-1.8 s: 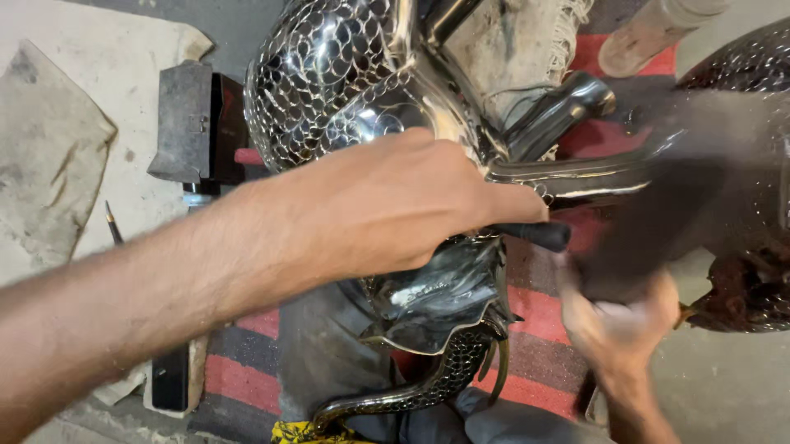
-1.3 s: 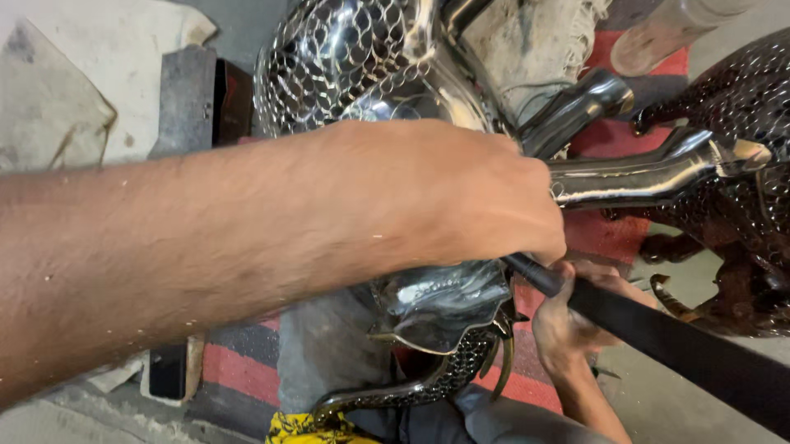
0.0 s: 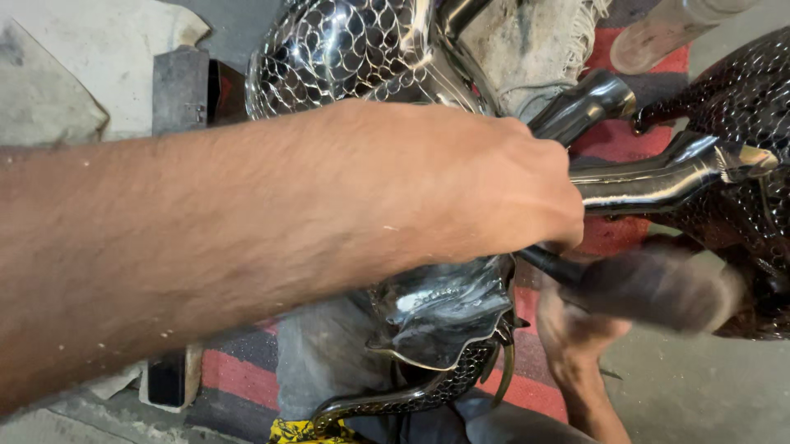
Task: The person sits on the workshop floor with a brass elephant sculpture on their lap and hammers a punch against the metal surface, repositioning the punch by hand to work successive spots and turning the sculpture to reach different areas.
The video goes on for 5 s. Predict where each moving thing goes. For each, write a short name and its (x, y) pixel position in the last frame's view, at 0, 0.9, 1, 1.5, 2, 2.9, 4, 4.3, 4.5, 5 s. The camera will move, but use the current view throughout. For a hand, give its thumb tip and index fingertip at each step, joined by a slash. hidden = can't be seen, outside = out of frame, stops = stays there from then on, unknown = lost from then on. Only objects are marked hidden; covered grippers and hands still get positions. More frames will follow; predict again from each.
black metal punch with red band: (549, 264) (557, 203) (558, 221) (548, 209) (543, 180) (471, 139) (358, 196) (494, 132) (625, 118) (639, 131)
long wooden mallet stick: (654, 291) (697, 234) (712, 233) (680, 256) (731, 142) (612, 59) (442, 126) outside outside outside
engraved brass elephant sculpture: (407, 92) (415, 232) (413, 234) (408, 235) (377, 71) (387, 104) (437, 212) (422, 93) (424, 111) (425, 100)
left hand: (479, 228)/(533, 233) (505, 211)/(588, 179) (480, 205)/(569, 197) (501, 206)/(591, 185) (458, 177)/(554, 147) (447, 185)/(455, 115) (400, 189)/(363, 168) (503, 197)/(529, 115) (578, 168)/(624, 89) (590, 173)/(639, 121)
right hand: (586, 265)/(615, 268) (569, 273)/(594, 274) (589, 271)/(619, 267) (588, 254)/(611, 256) (653, 236)/(671, 216) (684, 147)/(652, 127) (714, 219)/(731, 126) (638, 275)/(679, 264) (665, 298)/(691, 292) (760, 244)/(786, 240)

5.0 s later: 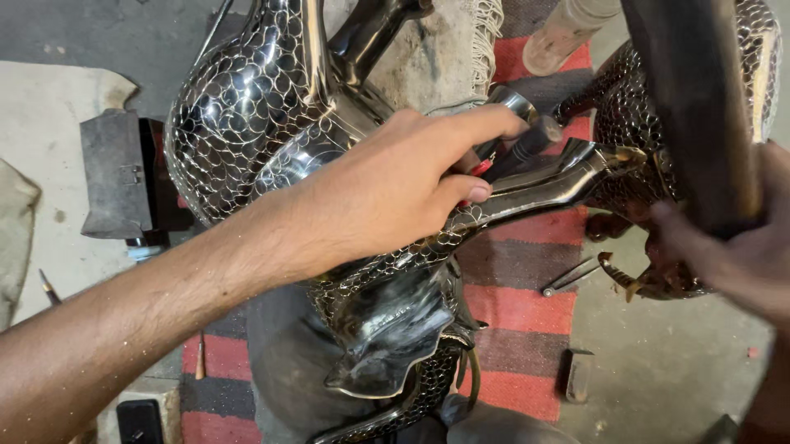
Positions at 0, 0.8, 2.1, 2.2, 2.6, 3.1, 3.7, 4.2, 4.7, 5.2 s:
black metal punch with red band: (518, 149) (457, 134) (530, 253) (529, 266) (517, 304) (510, 292) (491, 314) (542, 274) (531, 310) (522, 309)
long wooden mallet stick: (697, 105) (618, 52) (715, 335) (659, 286) (679, 417) (728, 390) outside (680, 371) (674, 397) (677, 407)
engraved brass elephant sculpture: (333, 148) (334, 157) (337, 136) (337, 131) (326, 126) (318, 115) (316, 121) (329, 132) (325, 116) (332, 132)
left hand: (487, 191)/(519, 140) (460, 180)/(445, 122) (447, 225)/(541, 235) (458, 244)/(516, 249) (459, 261)/(498, 281) (452, 246)/(517, 269) (424, 251)/(462, 274) (469, 252)/(552, 259) (468, 267)/(520, 282) (445, 269)/(486, 281)
right hand: (664, 218)/(685, 210) (616, 144)/(613, 92) (598, 305)/(609, 317) (587, 313)/(592, 321) (575, 305)/(614, 326) (625, 321)/(666, 332) (620, 311)/(652, 335) (589, 338)/(641, 334) (583, 324)/(625, 334) (575, 317)/(588, 333)

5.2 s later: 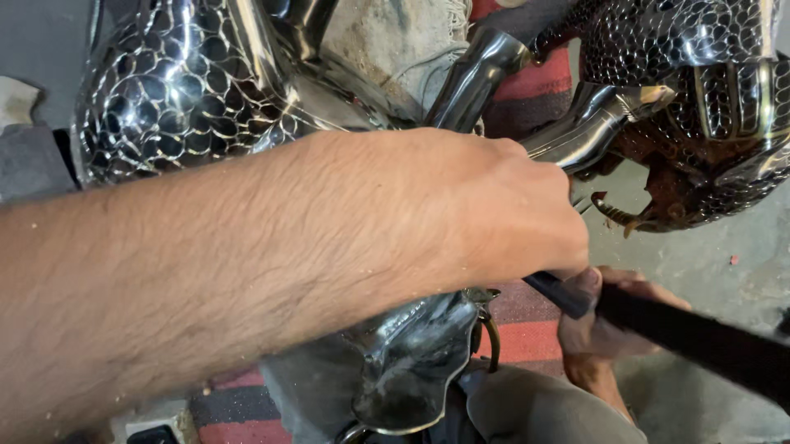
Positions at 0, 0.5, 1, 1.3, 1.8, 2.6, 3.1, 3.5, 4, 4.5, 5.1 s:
black metal punch with red band: (555, 292) (561, 189) (473, 154) (473, 149) (517, 171) (551, 260) (542, 304) (573, 268) (557, 280) (558, 272) (486, 182)
long wooden mallet stick: (697, 342) (697, 219) (727, 112) (731, 49) (713, 77) (686, 295) (614, 332) (683, 262) (672, 315) (671, 290) (717, 195)
engraved brass elephant sculpture: (296, 121) (320, 165) (346, 175) (353, 174) (351, 172) (318, 139) (307, 132) (314, 129) (318, 103) (329, 150) (360, 186)
left hand: (460, 261)/(507, 265) (532, 206)/(622, 142) (471, 198)/(463, 132) (463, 202)/(456, 139) (493, 209)/(510, 142) (465, 236)/(515, 242) (485, 257)/(564, 261) (502, 258)/(606, 239) (477, 261)/(544, 249) (480, 263)/(533, 250) (473, 221)/(465, 168)
right hand: (584, 268)/(599, 282) (574, 269)/(598, 261) (640, 196)/(662, 155) (630, 128)/(646, 95) (609, 133)/(621, 126) (561, 255)/(573, 264) (569, 263)/(602, 274) (550, 258)/(559, 264) (550, 270)/(569, 276) (561, 275)/(581, 270) (638, 227)/(673, 207)

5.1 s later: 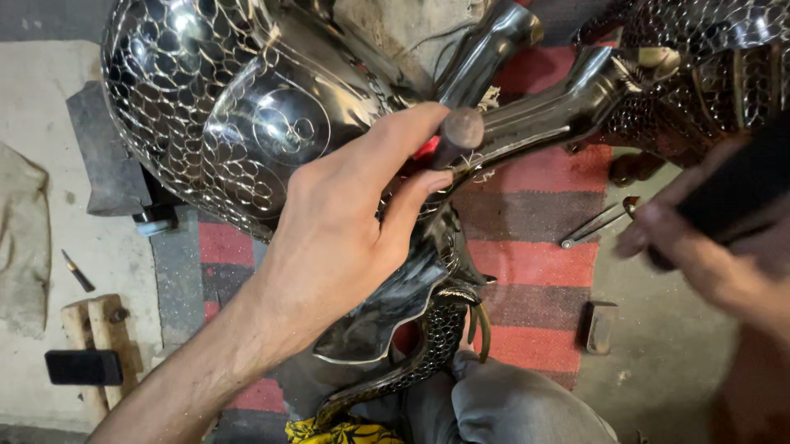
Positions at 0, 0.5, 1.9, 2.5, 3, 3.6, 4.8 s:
black metal punch with red band: (454, 138) (430, 151) (511, 264) (535, 222) (522, 194) (454, 157) (511, 182)
long wooden mallet stick: (734, 191) (525, 101) (657, 347) (685, 248) (699, 236) (697, 103) (554, 125)
engraved brass elephant sculpture: (327, 127) (315, 134) (313, 97) (321, 89) (325, 117) (338, 139) (334, 128)
left hand: (442, 179)/(432, 120) (442, 183)/(442, 135) (450, 225)/(535, 259) (428, 204)/(526, 203) (451, 187)/(536, 167) (448, 190)/(436, 139) (470, 208)/(520, 151)
right hand: (641, 222)/(685, 203) (656, 147)/(681, 131) (533, 237)/(572, 230) (569, 252)/(576, 264) (582, 233)/(604, 246) (648, 172)/(667, 167) (629, 193)/(667, 195)

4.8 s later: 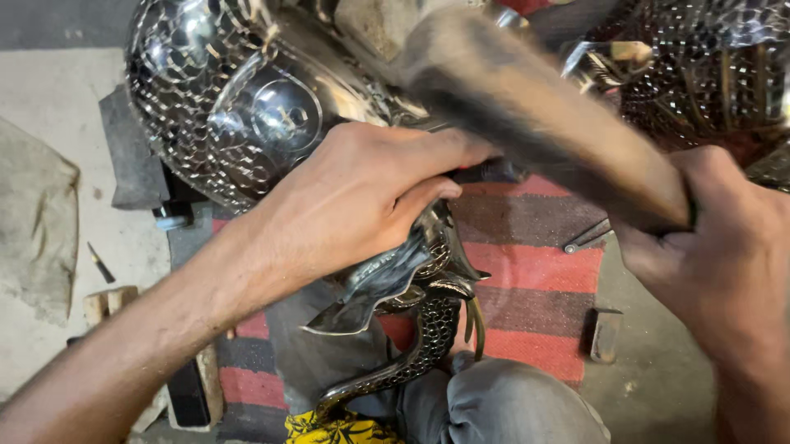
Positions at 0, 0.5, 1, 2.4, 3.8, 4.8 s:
black metal punch with red band: (488, 170) (508, 207) (496, 248) (472, 157) (501, 181) (542, 203)
long wooden mallet stick: (543, 123) (686, 242) (619, 296) (574, 134) (555, 132) (669, 230)
engraved brass elephant sculpture: (323, 117) (329, 106) (321, 95) (320, 125) (333, 124) (347, 104)
left hand: (451, 195)/(495, 140) (460, 197)/(544, 189) (439, 214)/(502, 234) (448, 186)/(466, 137) (467, 198)/(516, 156) (483, 197)/(557, 183)
right hand: (616, 189)/(653, 191) (565, 235)/(585, 240) (505, 246)/(515, 240) (632, 205)/(687, 201) (641, 205)/(675, 184) (532, 242)/(554, 245)

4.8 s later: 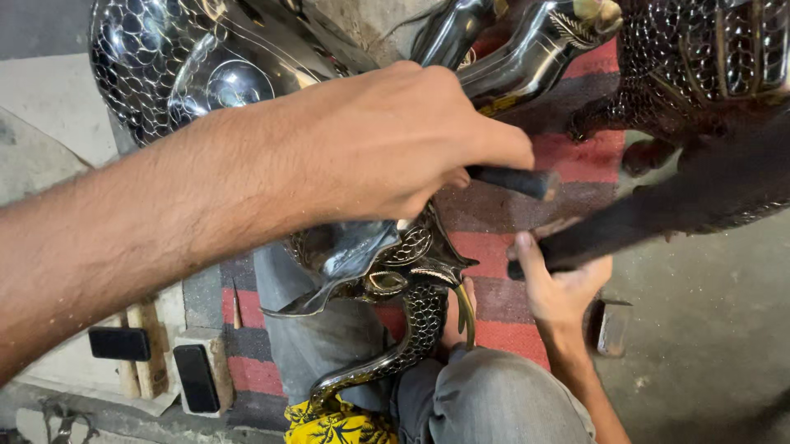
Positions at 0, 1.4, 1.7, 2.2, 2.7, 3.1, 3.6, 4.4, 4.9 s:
black metal punch with red band: (509, 180) (430, 143) (415, 160) (424, 153) (478, 107) (506, 159) (486, 125) (394, 147) hidden
long wooden mallet stick: (667, 212) (533, 95) (580, 70) (547, 98) (687, 187) (678, 207) (777, 128) (627, 44) (362, 110)
engraved brass elephant sculpture: (296, 80) (284, 110) (295, 115) (294, 120) (275, 89) (277, 53) (271, 89) (291, 117) (248, 191)
left hand: (448, 175)/(524, 158) (415, 174)/(411, 132) (399, 171)/(409, 135) (412, 167)/(415, 135) (435, 145)/(477, 78) (418, 139)/(506, 143) (428, 147)/(477, 102) (407, 153)/(399, 126) (395, 166)/(391, 135)
right hand: (521, 228)/(545, 230) (634, 171)/(672, 146) (654, 167)/(702, 122) (681, 198)/(711, 158) (565, 219)/(594, 217) (569, 227)/(590, 230) (648, 157)/(689, 149) (665, 142)/(662, 72) (674, 167)/(664, 99)

